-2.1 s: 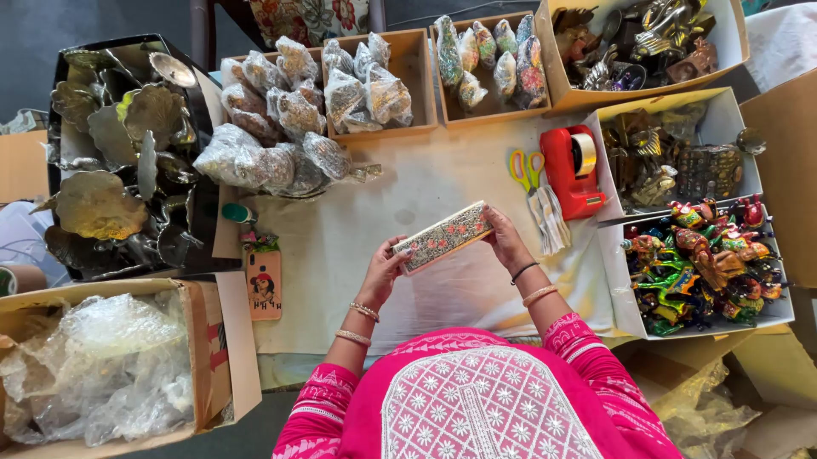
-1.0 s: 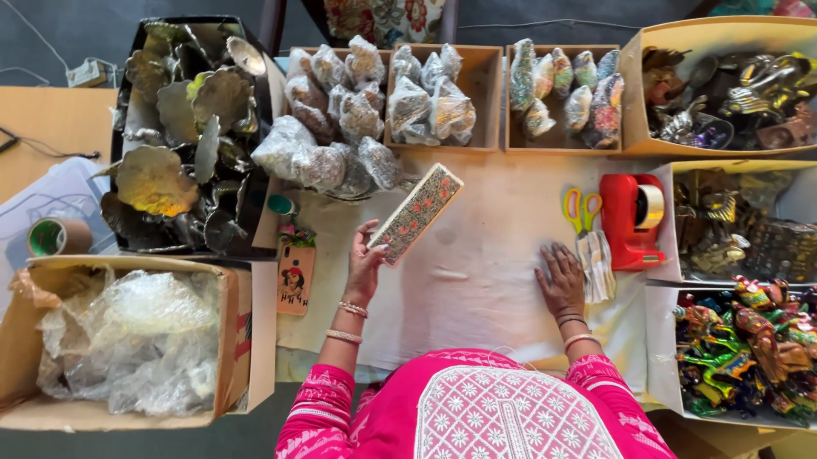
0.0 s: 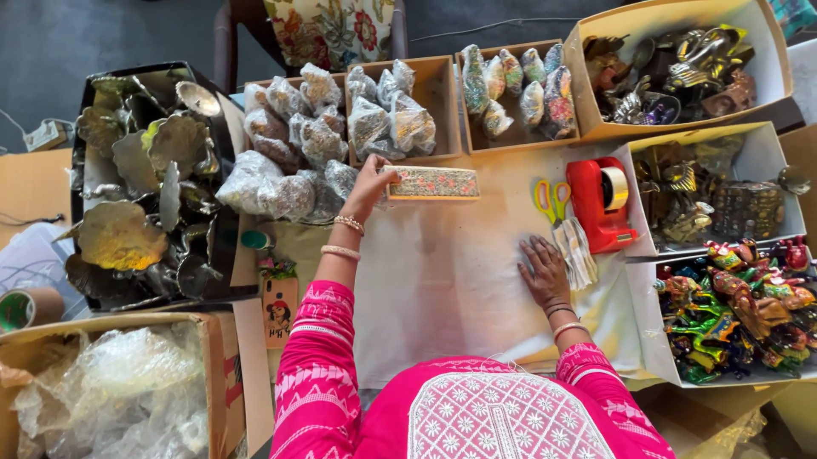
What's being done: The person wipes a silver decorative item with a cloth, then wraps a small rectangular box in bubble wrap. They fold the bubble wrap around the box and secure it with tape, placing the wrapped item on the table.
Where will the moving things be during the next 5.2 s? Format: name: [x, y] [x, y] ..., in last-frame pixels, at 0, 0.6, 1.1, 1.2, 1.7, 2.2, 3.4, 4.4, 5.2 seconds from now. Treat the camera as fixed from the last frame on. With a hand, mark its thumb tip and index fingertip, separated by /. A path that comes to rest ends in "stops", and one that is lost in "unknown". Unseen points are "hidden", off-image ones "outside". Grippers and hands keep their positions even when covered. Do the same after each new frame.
left hand: [395, 173]/[391, 167] [388, 164]/[367, 147] [401, 195]/[393, 166] [408, 191]/[398, 168] [403, 183]/[411, 170] [403, 179]/[410, 160] [406, 177]/[412, 161] [417, 191]/[427, 180] [447, 252]/[443, 226]

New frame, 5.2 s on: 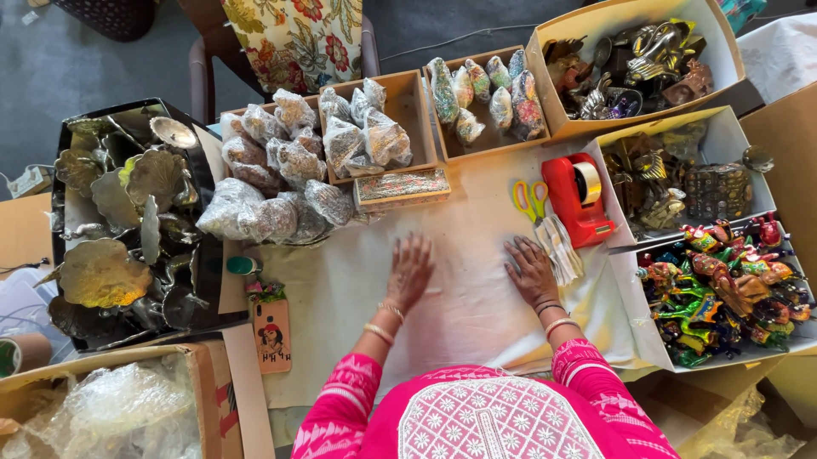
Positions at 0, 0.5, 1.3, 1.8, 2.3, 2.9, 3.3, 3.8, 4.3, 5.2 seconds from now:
white wiping cloth: [558, 249] [558, 249] [548, 234] [554, 257] [515, 275] [493, 291] [502, 295] [506, 298] [500, 300] [500, 306]
silver leaf-shaped ornament with round base: [149, 229] [149, 229] [149, 229] [149, 229] [149, 229] [149, 229] [149, 229] [149, 229] [149, 229] [116, 224]
left hand: [432, 261]/[426, 236] [475, 358]/[489, 336] [459, 288]/[460, 259] [458, 285]/[459, 257] [453, 334]/[454, 302] [307, 307]/[303, 313] [126, 263]/[94, 261] [111, 259]/[108, 260] [91, 254]/[90, 260] [134, 224]/[124, 211]
right hand: [507, 263]/[507, 242] [511, 263]/[514, 243] [549, 252]/[545, 235] [576, 248]/[569, 248] [515, 286]/[513, 272] [489, 303]/[491, 296] [500, 310]/[499, 297] [502, 310]/[504, 299] [496, 314]/[498, 303] [494, 317]/[498, 308]

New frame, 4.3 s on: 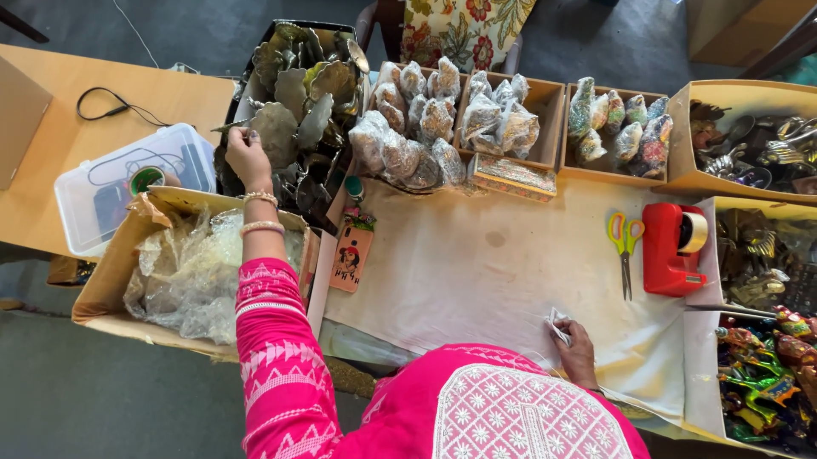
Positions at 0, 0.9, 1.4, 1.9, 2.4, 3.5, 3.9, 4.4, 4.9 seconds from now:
white wiping cloth: [558, 324] [557, 328] [561, 330] [514, 245] [491, 271] [491, 269] [483, 296] [543, 300] [503, 251]
silver leaf-shaped ornament with round base: [315, 121] [316, 102] [277, 85] [479, 247] [471, 253] [482, 258] [474, 247] [487, 251] [516, 288]
left hand: [252, 130]/[249, 135] [302, 117]/[300, 104] [257, 96]/[253, 98] [447, 223]/[444, 230] [444, 233]/[440, 235] [453, 236]/[451, 244] [440, 227]/[440, 236] [455, 239]/[455, 241] [490, 251]/[495, 250]
right hand: [553, 332]/[558, 324] [550, 335]/[557, 328] [553, 336]/[559, 329] [525, 245]/[522, 234] [495, 284]/[497, 281] [499, 275]/[501, 274] [496, 307]/[486, 292] [506, 314]/[492, 294] [516, 261]/[504, 249]

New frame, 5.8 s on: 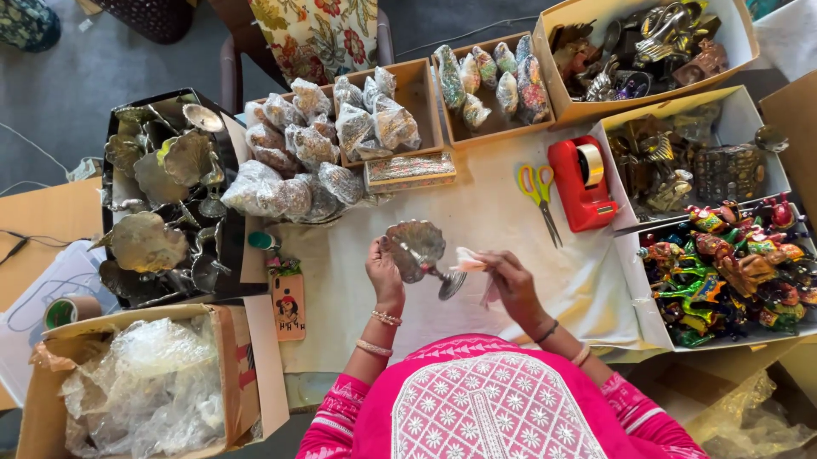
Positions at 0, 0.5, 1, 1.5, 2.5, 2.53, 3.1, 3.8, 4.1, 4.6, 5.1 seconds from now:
white wiping cloth: [475, 265] [467, 263] [460, 261] [496, 231] [498, 237] [499, 237] [522, 214] [462, 239] stops
silver leaf-shaped ornament with round base: [423, 255] [448, 268] [415, 254] [422, 242] [410, 221] [410, 221] [389, 221] stops
clear bubble wrap sheet: [153, 351] [153, 351] [153, 351] [153, 351] [153, 351] [153, 351] [153, 351] [153, 351] [153, 351] [110, 345] [124, 336]
left hand: [385, 239]/[396, 237] [421, 245]/[423, 247] [384, 251]/[388, 254] [397, 255]/[390, 249] [399, 224]/[392, 211] [400, 225]/[391, 211] [428, 294]/[413, 270] [309, 332]/[307, 328] [205, 379]/[173, 379] [149, 396]/[150, 388] [161, 343]/[150, 317]
right hand: [489, 272]/[478, 259] [448, 313]/[441, 305] [456, 279]/[456, 246] [481, 237]/[488, 230] [503, 269]/[497, 245] [499, 274]/[494, 249] [518, 249]/[510, 234] [479, 270]/[467, 258] [442, 258]/[427, 256] [301, 283]/[282, 288] [213, 358]/[176, 358]

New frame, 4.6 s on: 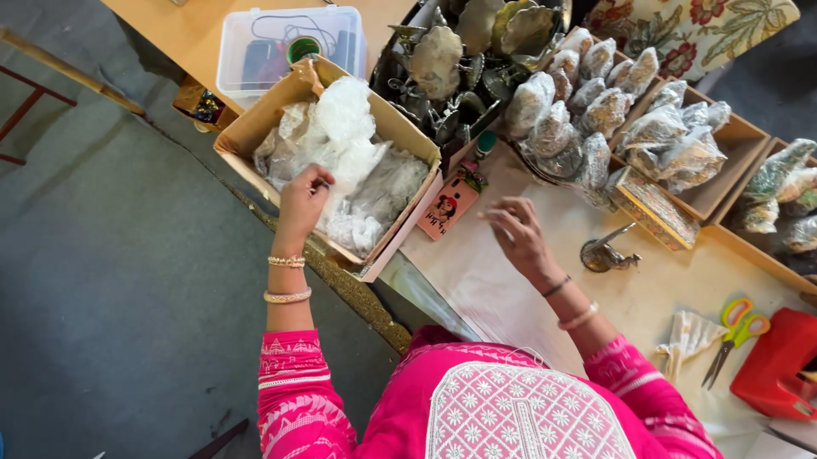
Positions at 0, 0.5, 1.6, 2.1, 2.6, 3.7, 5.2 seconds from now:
clear bubble wrap sheet: [342, 128] [357, 131] [416, 192] [408, 192] [435, 186] [571, 272] [539, 303]
left hand: [325, 185]/[330, 181] [376, 162]/[389, 138] [332, 186]/[336, 169] [370, 185]/[368, 176] [344, 165]/[349, 161] [336, 182]/[341, 177] [495, 250]/[493, 241]
right hand: [494, 224]/[484, 213] [378, 204]/[362, 179] [470, 186]/[462, 184] [452, 208]/[455, 184] [498, 204]/[503, 190] [665, 311]/[664, 310] [616, 363]/[620, 345]

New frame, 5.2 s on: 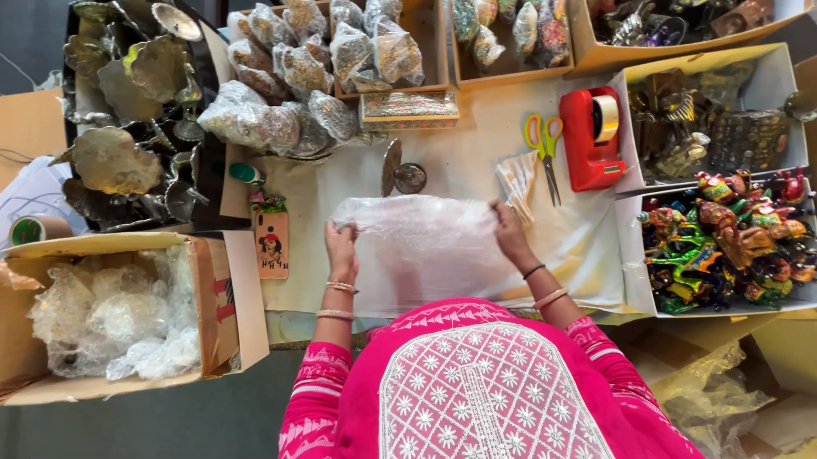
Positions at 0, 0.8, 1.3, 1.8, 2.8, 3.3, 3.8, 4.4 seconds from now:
silver leaf-shaped ornament with round base: [400, 172] [400, 172] [400, 172] [400, 172] [400, 172] [400, 172] [399, 173] [361, 134]
clear bubble wrap sheet: [415, 229] [436, 231] [437, 231] [451, 223] [476, 227] [464, 230] [467, 228] [464, 219]
left hand: [351, 221]/[344, 216] [398, 247]/[378, 229] [398, 249]/[393, 238] [425, 243]/[426, 238] [394, 265]/[397, 235] [415, 258]/[411, 221] [396, 187]/[377, 167] [340, 151]/[335, 146]
right hand: [499, 220]/[490, 204] [495, 190]/[495, 196] [483, 188]/[481, 189] [507, 177]/[512, 174] [537, 234]/[543, 210] [492, 200]/[496, 174] [475, 224]/[477, 208] [451, 228]/[453, 205]

